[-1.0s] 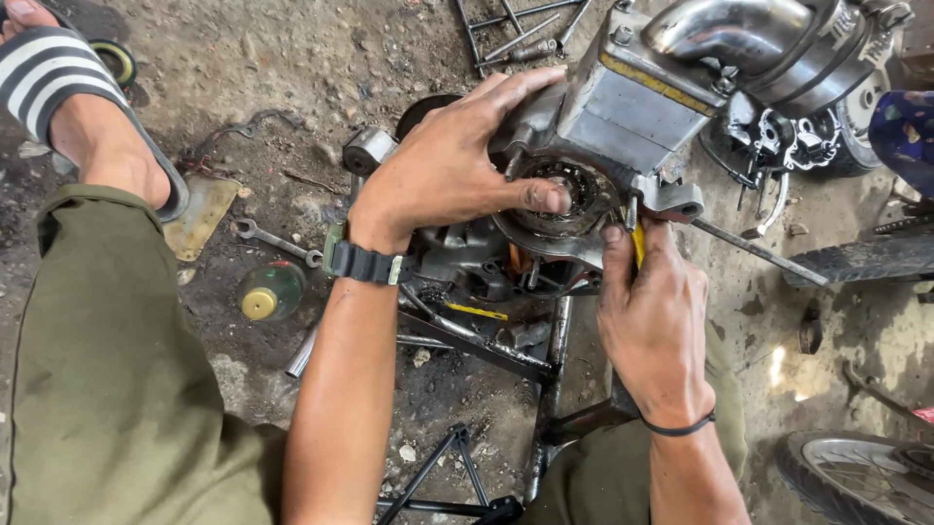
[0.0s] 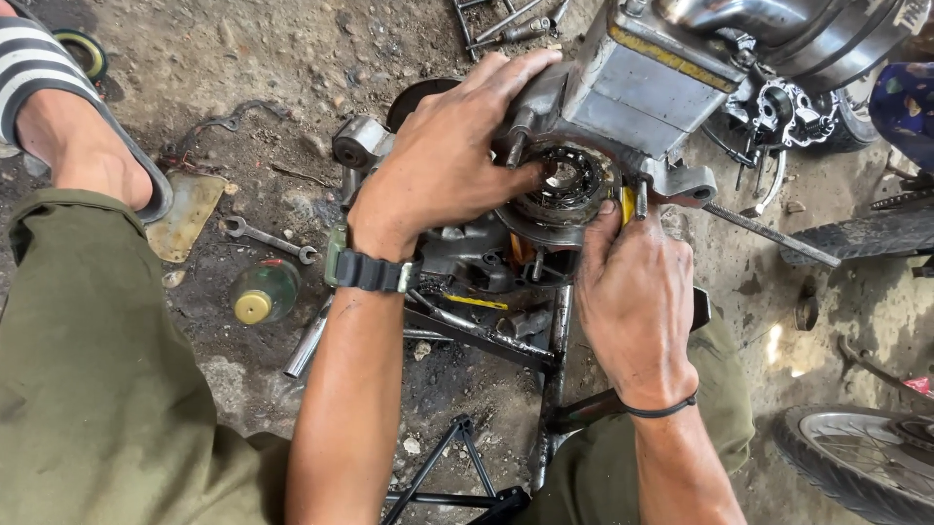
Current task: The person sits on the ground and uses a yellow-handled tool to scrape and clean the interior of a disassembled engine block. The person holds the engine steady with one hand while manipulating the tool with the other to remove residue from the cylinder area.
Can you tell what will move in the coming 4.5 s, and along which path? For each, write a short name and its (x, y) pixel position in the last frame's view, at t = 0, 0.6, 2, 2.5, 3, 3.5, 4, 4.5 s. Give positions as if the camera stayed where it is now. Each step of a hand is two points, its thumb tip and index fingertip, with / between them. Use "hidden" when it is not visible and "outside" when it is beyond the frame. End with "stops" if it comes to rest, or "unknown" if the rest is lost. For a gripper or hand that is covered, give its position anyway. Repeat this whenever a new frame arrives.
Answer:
left hand: (534, 174)/(560, 50) (530, 170)/(551, 45) (568, 207)/(557, 67) (548, 103)/(553, 66) (547, 103)/(551, 71) (545, 99)/(549, 69) (542, 97)/(550, 52) (541, 90)/(551, 49)
right hand: (610, 205)/(603, 237) (606, 199)/(600, 276) (634, 229)/(634, 254) (627, 224)/(627, 249) (618, 228)/(596, 241) (606, 232)/(587, 243) (601, 228)/(605, 230) (606, 234)/(603, 233)

